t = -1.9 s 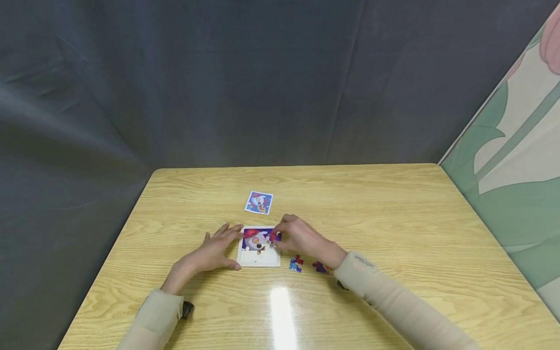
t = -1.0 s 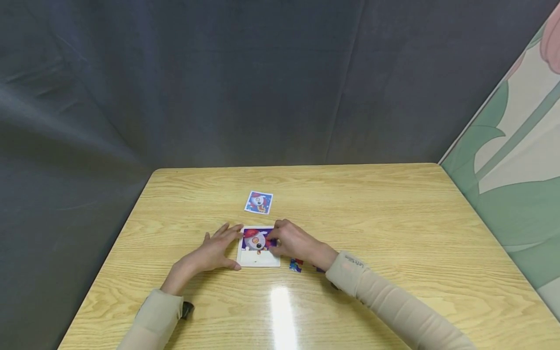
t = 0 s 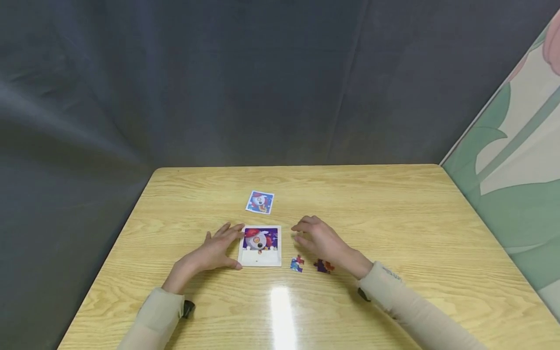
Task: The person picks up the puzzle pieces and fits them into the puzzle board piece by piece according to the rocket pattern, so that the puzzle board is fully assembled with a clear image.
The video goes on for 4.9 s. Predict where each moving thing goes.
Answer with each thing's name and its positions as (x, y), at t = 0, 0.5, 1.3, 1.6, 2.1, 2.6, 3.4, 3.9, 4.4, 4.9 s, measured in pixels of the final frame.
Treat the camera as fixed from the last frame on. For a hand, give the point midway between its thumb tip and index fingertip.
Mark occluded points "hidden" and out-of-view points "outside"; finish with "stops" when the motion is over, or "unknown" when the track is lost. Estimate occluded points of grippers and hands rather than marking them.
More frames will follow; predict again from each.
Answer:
blue and red jigsaw piece: (297, 263) (297, 263) (295, 261) (294, 262) (293, 262) (274, 252) (252, 253) (248, 254) stops
right hand: (299, 237) (304, 263) (301, 262) (301, 263) (299, 265) (279, 254) (258, 254) stops

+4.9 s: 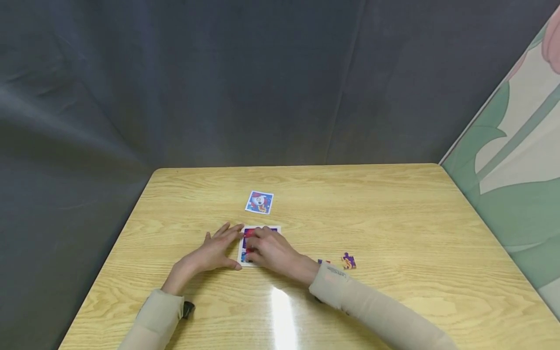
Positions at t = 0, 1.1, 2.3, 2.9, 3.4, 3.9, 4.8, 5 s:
purple and red jigsaw piece: (323, 262) (323, 262) (321, 265) (308, 266) (281, 256) (260, 257) stops
right hand: (253, 254) (324, 254) (326, 267) (314, 267) (287, 257) (268, 257) stops

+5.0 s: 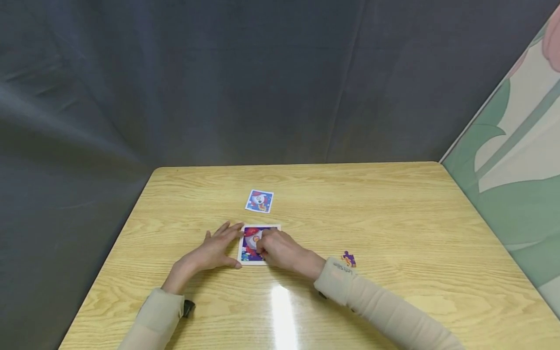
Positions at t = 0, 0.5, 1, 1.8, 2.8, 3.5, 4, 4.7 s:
orange and purple jigsaw piece: (349, 260) (349, 260) (349, 260) (349, 259) (345, 261) (323, 256) (276, 253) (270, 253)
right hand: (266, 256) (267, 255) (305, 248) (357, 260) (352, 264) (329, 258) (284, 254) (277, 254)

